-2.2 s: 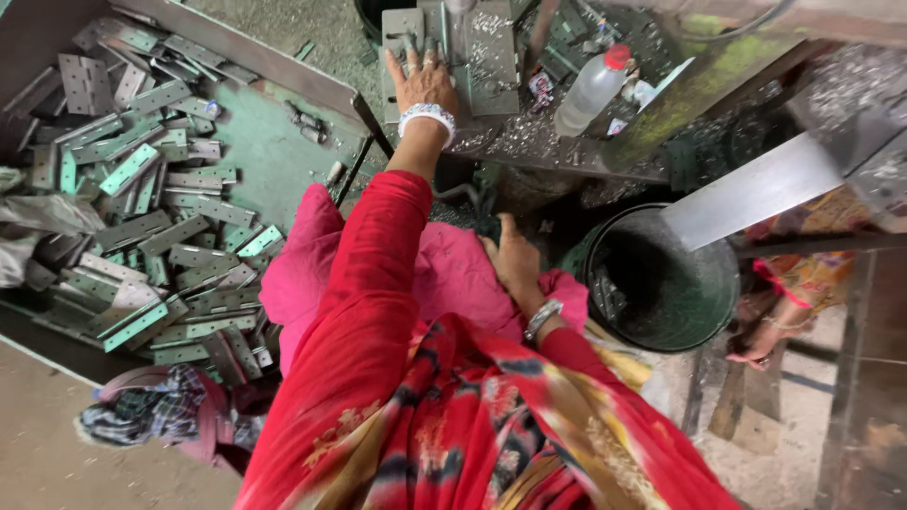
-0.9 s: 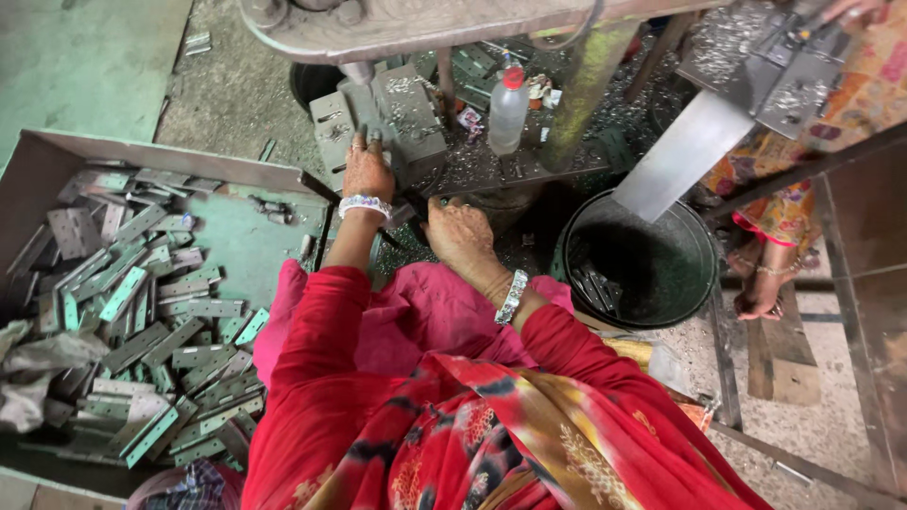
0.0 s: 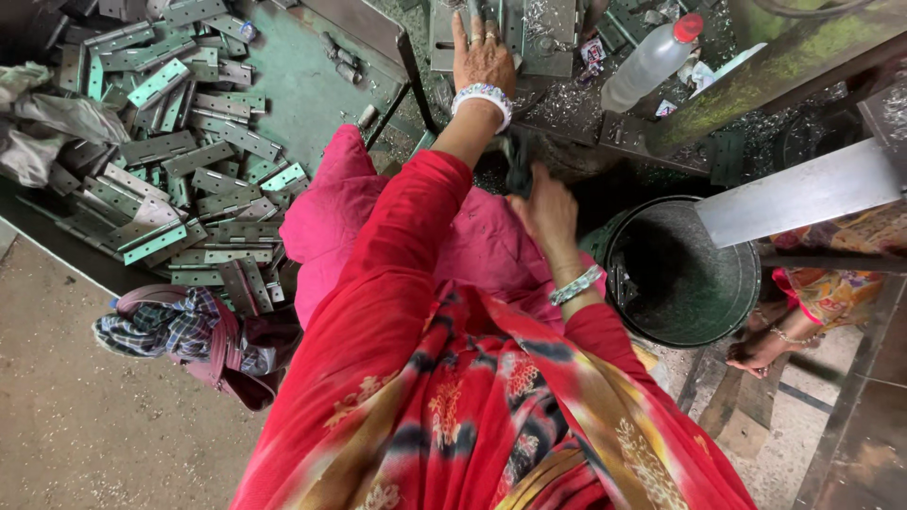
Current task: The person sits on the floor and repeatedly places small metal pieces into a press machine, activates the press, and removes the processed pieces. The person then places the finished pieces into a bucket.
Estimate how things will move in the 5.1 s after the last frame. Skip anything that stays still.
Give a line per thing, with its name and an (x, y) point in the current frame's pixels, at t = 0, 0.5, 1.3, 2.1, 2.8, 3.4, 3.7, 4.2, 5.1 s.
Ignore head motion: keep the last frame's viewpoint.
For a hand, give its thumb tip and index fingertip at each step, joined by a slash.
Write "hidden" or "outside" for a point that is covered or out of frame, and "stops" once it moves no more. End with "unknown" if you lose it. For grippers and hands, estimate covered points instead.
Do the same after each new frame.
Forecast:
steel hinge with holes: (496, 25) (484, 22) (486, 3) (495, 5) hidden hidden hidden hidden hidden
steel hinge with holes: hidden hidden hidden hidden hidden hidden hidden (305, 139) (510, 85)
bent metal press lever with dark grip: (517, 170) (516, 174) (519, 169) (524, 172) (547, 156) (541, 120) (548, 122) (556, 127) hidden
left hand: (502, 55)/(493, 30) (494, 53)/(489, 24) (493, 41)/(488, 12) (509, 42)/(498, 11) (303, 112)/(281, 99) (296, 144)/(262, 141) (313, 162)/(289, 154) (317, 158)/(286, 139) (495, 91)/(499, 76)
right hand: (507, 196)/(535, 168) (507, 199)/(533, 178) (511, 194)/(540, 175) (514, 196)/(540, 167) (558, 141)/(574, 135) (536, 132)/(556, 123) (537, 135)/(557, 126) (544, 142)/(562, 133) (511, 142)/(548, 89)

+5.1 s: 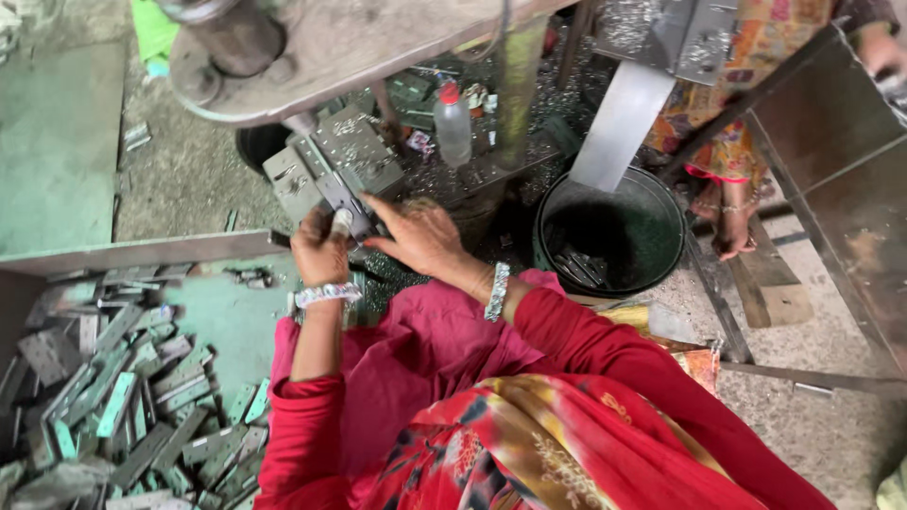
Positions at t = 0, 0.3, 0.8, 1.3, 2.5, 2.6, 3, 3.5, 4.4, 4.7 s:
steel hinge with holes: (344, 210) (362, 208) (369, 208) (382, 199) (376, 172) (372, 160) (349, 158) (320, 186) (332, 175) (332, 163)
bent metal press lever with dark grip: hidden hidden hidden hidden hidden hidden hidden hidden (419, 251) (447, 231)
left hand: (343, 218)/(339, 206) (357, 224)/(345, 212) (358, 219)/(353, 212) (397, 232)/(374, 213) (383, 197)/(366, 174) (381, 191)/(365, 180) (379, 191)/(360, 191) (346, 210)/(343, 214) (359, 200)/(348, 194) (369, 204)/(352, 190)
right hand: (367, 246)/(366, 197) (376, 243)/(380, 197) (390, 224)/(387, 204) (382, 211)/(389, 200) (408, 212)/(417, 202) (412, 212)/(419, 200) (420, 215)/(424, 202) (405, 230)/(411, 228) (428, 279)/(433, 242) (444, 269)/(450, 243)

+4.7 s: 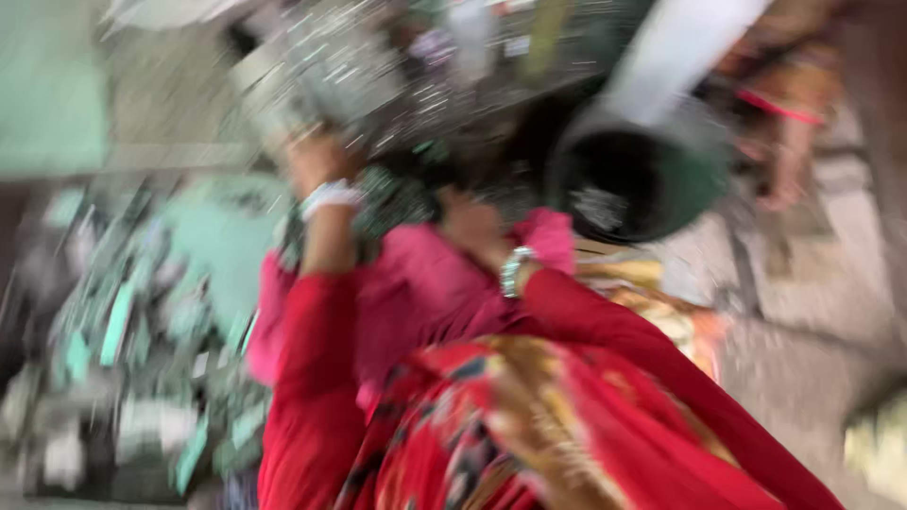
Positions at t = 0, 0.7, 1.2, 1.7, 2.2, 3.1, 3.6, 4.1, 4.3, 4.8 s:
steel hinge with holes: (303, 105) (299, 68) (312, 82) (306, 84) hidden hidden (349, 138) (300, 108) (335, 129) (333, 130)
bent metal press lever with dark grip: (442, 177) (430, 186) (431, 181) (428, 179) (394, 185) (404, 188) (406, 178) (394, 183) stops
left hand: (352, 149)/(332, 134) (350, 134)/(324, 128) (347, 126)/(320, 108) (343, 126)/(313, 93) (292, 136)/(278, 115) (284, 124)/(266, 109) (374, 182)/(331, 157) (325, 124)/(292, 122) (358, 126)/(334, 121) (349, 155)/(324, 132)
right hand: (442, 220)/(447, 190) (449, 209)/(450, 199) (443, 198)/(449, 189) (445, 201)/(448, 186) (398, 229)/(416, 204) (397, 231)/(416, 204) (416, 194)/(425, 182) (407, 199)/(414, 186) (409, 199)/(418, 190) (414, 196)/(423, 183)

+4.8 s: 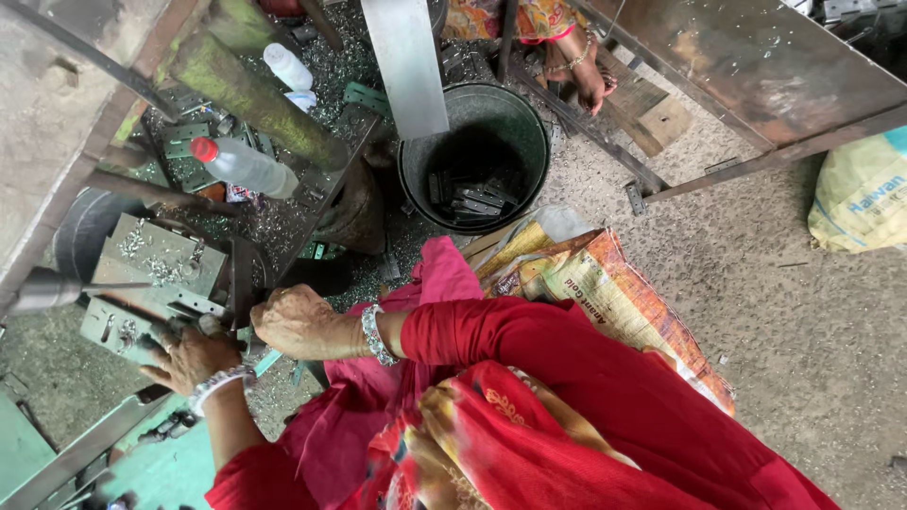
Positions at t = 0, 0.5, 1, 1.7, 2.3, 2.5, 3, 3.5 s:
steel hinge with holes: (184, 312) (144, 338) (123, 324) (147, 346) (144, 344) (140, 340) (122, 340) (101, 335)
bent metal press lever with dark grip: (256, 326) (243, 330) (295, 327) (299, 335) (282, 331) (298, 334) (302, 326) (292, 333)
left hand: (212, 324)/(178, 317) (201, 344)/(193, 343) (159, 325)/(140, 328) (179, 344)/(165, 342) (170, 339)/(144, 336) (171, 339)/(143, 333) (160, 339)/(137, 335) (159, 332)/(137, 326)
right hand: (279, 330)/(281, 314) (255, 339)/(260, 326) (312, 344)/(297, 310) (306, 355)/(301, 316) (296, 353)/(299, 316) (292, 356)/(297, 316) (306, 345)/(309, 304) (292, 348)/(294, 307)

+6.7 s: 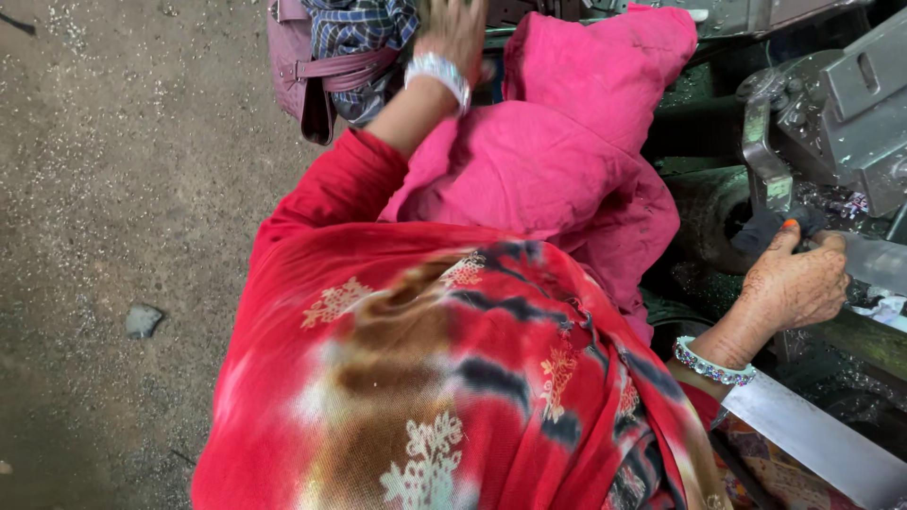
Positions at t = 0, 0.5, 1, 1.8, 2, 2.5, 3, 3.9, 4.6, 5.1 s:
steel hinge with holes: hidden hidden hidden (820, 78) (822, 65) (797, 89) (804, 118) stops
bent metal press lever with dark grip: (772, 229) (767, 234) (764, 232) (785, 191) (765, 191) (753, 212) (774, 226) (767, 232) stops
left hand: (479, 57)/outside outside unknown
right hand: (780, 229)/(809, 241) (778, 228)/(808, 241) (768, 226)/(794, 239) (759, 198)/(795, 203) (735, 202)/(782, 197) (726, 224)/(774, 219) (745, 237)/(780, 240) (738, 244)/(775, 244) stops

